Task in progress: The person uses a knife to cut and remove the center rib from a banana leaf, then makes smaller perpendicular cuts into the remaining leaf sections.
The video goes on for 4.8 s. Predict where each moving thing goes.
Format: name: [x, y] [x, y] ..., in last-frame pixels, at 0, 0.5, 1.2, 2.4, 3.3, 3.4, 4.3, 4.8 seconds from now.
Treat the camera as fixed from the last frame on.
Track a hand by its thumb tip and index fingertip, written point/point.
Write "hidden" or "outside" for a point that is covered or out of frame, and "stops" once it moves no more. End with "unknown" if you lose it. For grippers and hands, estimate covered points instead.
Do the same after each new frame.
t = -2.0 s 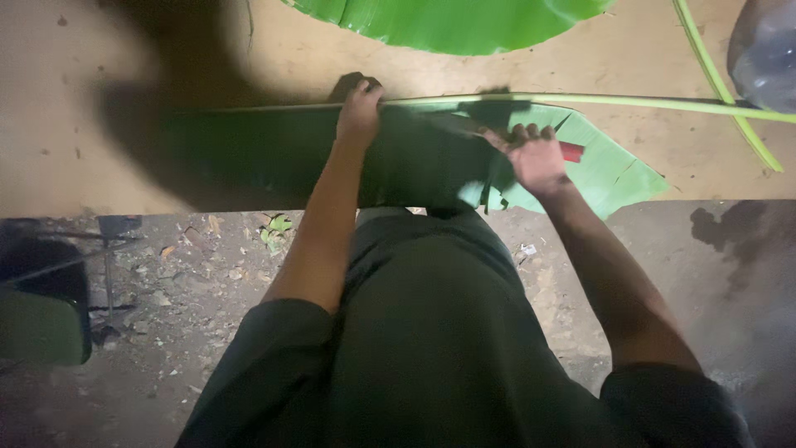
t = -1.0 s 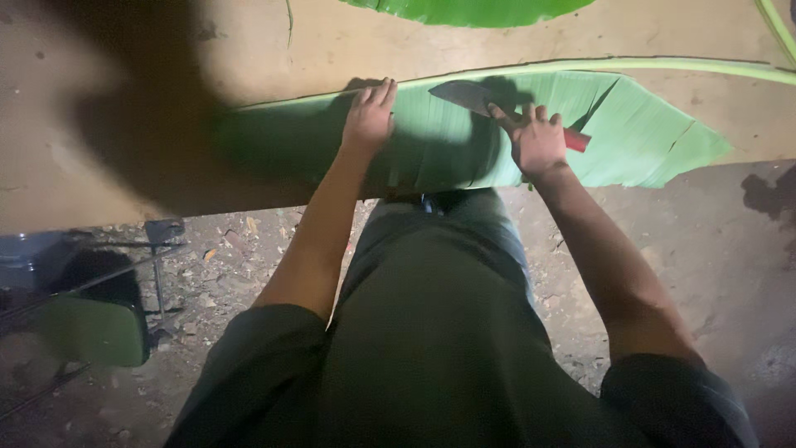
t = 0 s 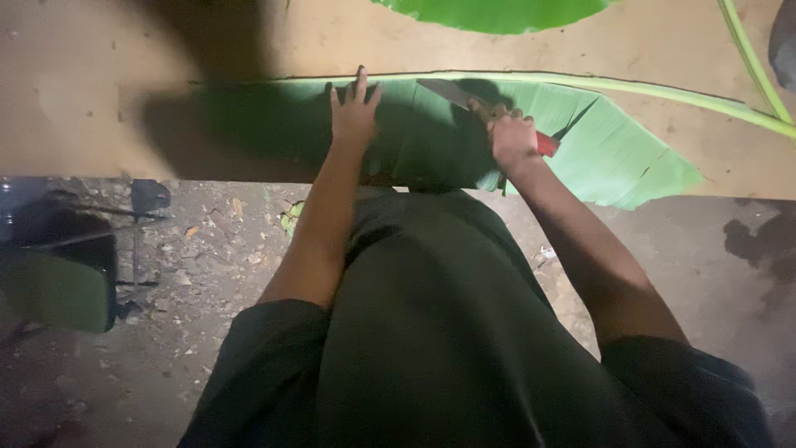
knife with red handle: [488, 113] [495, 114] [474, 105] [550, 109] [477, 97] [477, 97] [532, 104] [548, 114]
pale green banana leaf half with rib: [448, 132] [466, 132] [462, 132] [464, 134] [460, 134] [460, 134] [459, 133] [477, 128]
right hand: [502, 134]/[474, 99] [512, 132]/[479, 99] [483, 126]/[447, 96] [556, 132]/[529, 94] [490, 116]/[452, 86] [487, 117]/[452, 89] [543, 120]/[514, 88] [557, 136]/[528, 95]

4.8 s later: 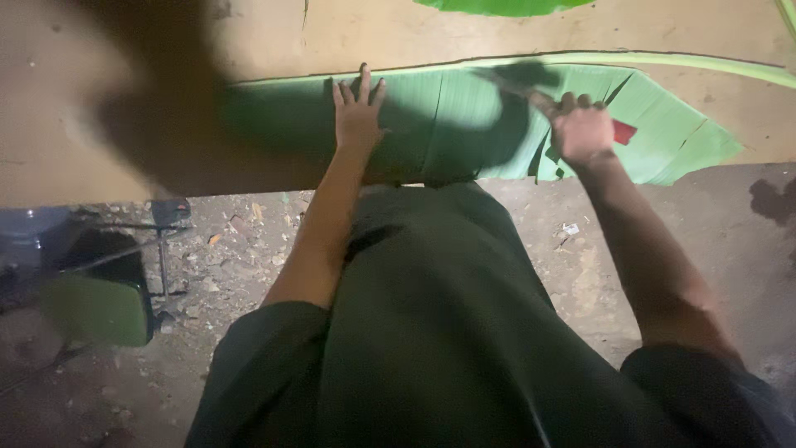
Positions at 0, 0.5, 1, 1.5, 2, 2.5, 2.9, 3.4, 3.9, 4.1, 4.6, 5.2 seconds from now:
knife with red handle: [552, 105] [485, 97] [472, 92] [468, 91] [496, 86] [550, 89] [551, 89] [484, 93] [466, 84] [460, 86] [516, 84] [512, 95]
pale green banana leaf half with rib: [479, 122] [487, 116] [487, 118] [489, 117] [487, 116] [493, 115] [493, 109] [491, 113] stops
left hand: [389, 131]/[381, 79] [376, 122]/[385, 70] [378, 134]/[386, 68] [366, 106]/[390, 60] [361, 130]/[382, 71] [372, 131]/[377, 72] [377, 128]/[364, 66] [377, 127]/[366, 58] [374, 130]/[367, 62] [367, 131]/[363, 63] [363, 126]/[360, 62] [365, 124]/[358, 65]
right hand: [563, 127]/[531, 86] [499, 115]/[465, 88] [488, 110]/[451, 86] [472, 123]/[448, 83] [507, 108]/[478, 73] [556, 108]/[530, 71] [555, 107]/[535, 72] [500, 112]/[466, 81] [479, 109]/[445, 76] [466, 104]/[437, 72] [520, 102]/[497, 67] [522, 110]/[499, 78]

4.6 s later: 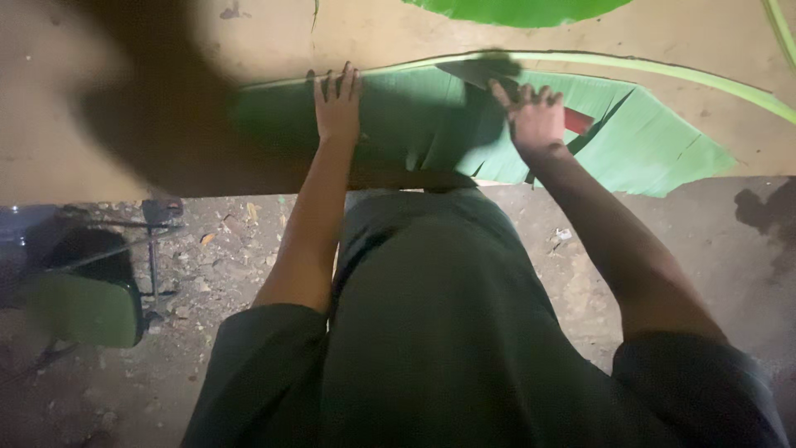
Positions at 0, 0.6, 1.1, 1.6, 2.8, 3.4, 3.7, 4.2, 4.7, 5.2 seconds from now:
knife with red handle: [514, 96] [509, 107] [464, 96] [517, 94] [469, 108] [454, 108] [450, 108] [451, 101] [530, 97] [487, 113]
pale green banana leaf half with rib: [485, 126] [483, 123] [481, 124] [484, 125] [492, 122] [501, 125] [503, 124] stops
left hand: [359, 135]/[356, 71] [361, 132]/[355, 73] [359, 129]/[358, 72] [361, 134]/[355, 70] [376, 121]/[366, 72] [357, 128]/[370, 76] [362, 129]/[374, 77] [360, 129]/[365, 77] [362, 137]/[362, 81] [369, 135]/[364, 78]
right hand: [517, 114]/[495, 78] [519, 123]/[497, 90] [479, 120]/[444, 82] [527, 112]/[500, 75] [491, 127]/[453, 94] [461, 131]/[435, 97] [455, 130]/[435, 96] [461, 126]/[435, 89] [530, 110]/[515, 75] [490, 124]/[471, 97]

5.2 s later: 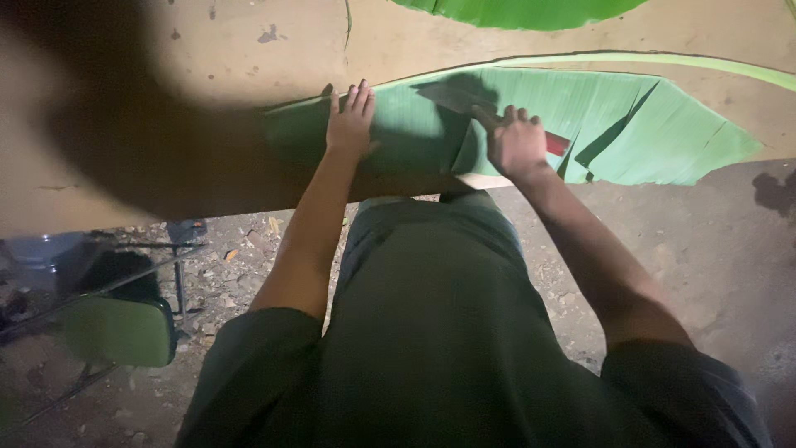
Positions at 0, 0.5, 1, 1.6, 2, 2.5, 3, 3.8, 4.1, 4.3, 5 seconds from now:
knife with red handle: [493, 119] [466, 111] [470, 109] [530, 101] [481, 118] [472, 126] [473, 126] [472, 121] [473, 121] [467, 117] [457, 120]
pale green banana leaf half with rib: [512, 124] [517, 124] [516, 125] [517, 126] [521, 117] [516, 123] [516, 122] [524, 120] [533, 126] [531, 124] [524, 131]
left hand: [377, 146]/[370, 91] [378, 145]/[373, 92] [379, 146]/[374, 94] [379, 147]/[374, 95] [388, 141]/[375, 88] [356, 102]/[363, 83] [364, 96]/[371, 88] [376, 107]/[381, 75] [394, 138]/[390, 84] [395, 133]/[388, 80] [384, 144]/[379, 86]
right hand: [496, 130]/[476, 105] [466, 127]/[448, 98] [477, 128]/[454, 95] [529, 116]/[517, 84] [488, 130]/[468, 107] [476, 136]/[461, 111] [478, 142]/[463, 112] [479, 139]/[460, 115] [482, 132]/[458, 107] [478, 137]/[452, 107] [452, 166]/[440, 111]

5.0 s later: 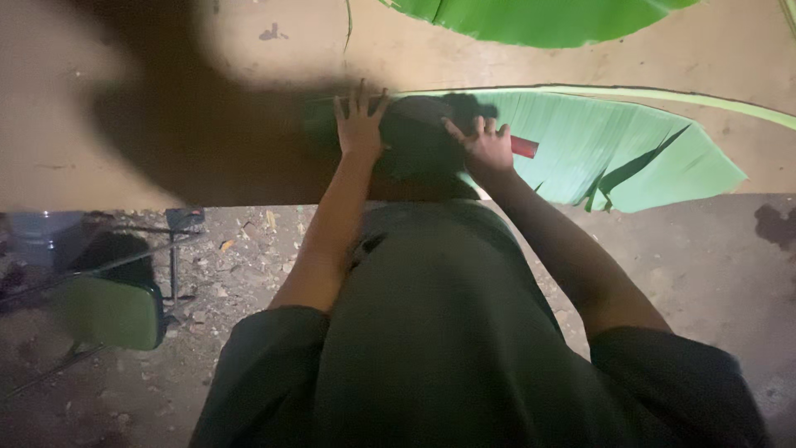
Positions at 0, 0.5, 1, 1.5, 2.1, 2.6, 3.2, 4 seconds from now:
knife with red handle: [463, 129] [487, 121] [533, 128] [478, 123] [467, 125] [512, 116] [486, 127] [473, 116]
right hand: [456, 175]/[446, 120] [494, 146]/[471, 107] [537, 141]/[518, 114] [488, 144]/[464, 113] [468, 143]/[449, 111] [514, 127]/[494, 100] [490, 144]/[472, 117] [481, 135]/[460, 104]

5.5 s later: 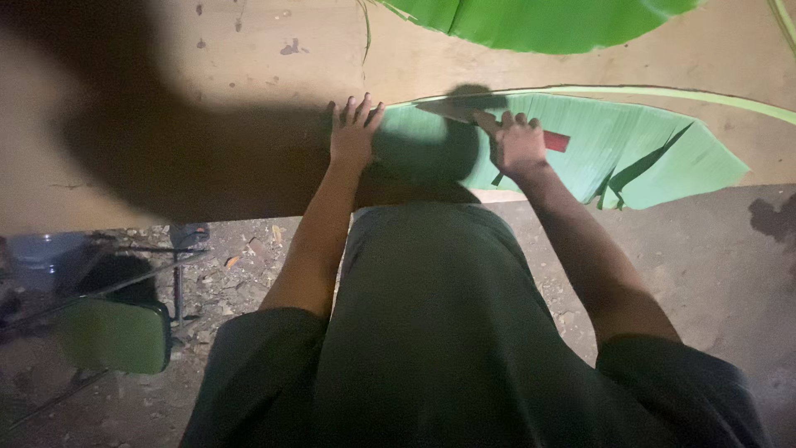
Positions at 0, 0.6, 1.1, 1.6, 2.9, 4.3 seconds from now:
knife with red handle: [493, 124] [543, 122] [483, 122] [476, 127] [498, 130] [457, 127]
left hand: [377, 160]/[383, 105] [375, 158]/[382, 105] [381, 166]/[380, 107] [368, 142]/[362, 108] [359, 150]/[360, 110] [369, 148]/[370, 105]
right hand: [499, 135]/[478, 111] [547, 131]/[526, 111] [489, 136]/[469, 117] [488, 142]/[462, 120] [502, 142]/[482, 119] [462, 140]/[442, 118]

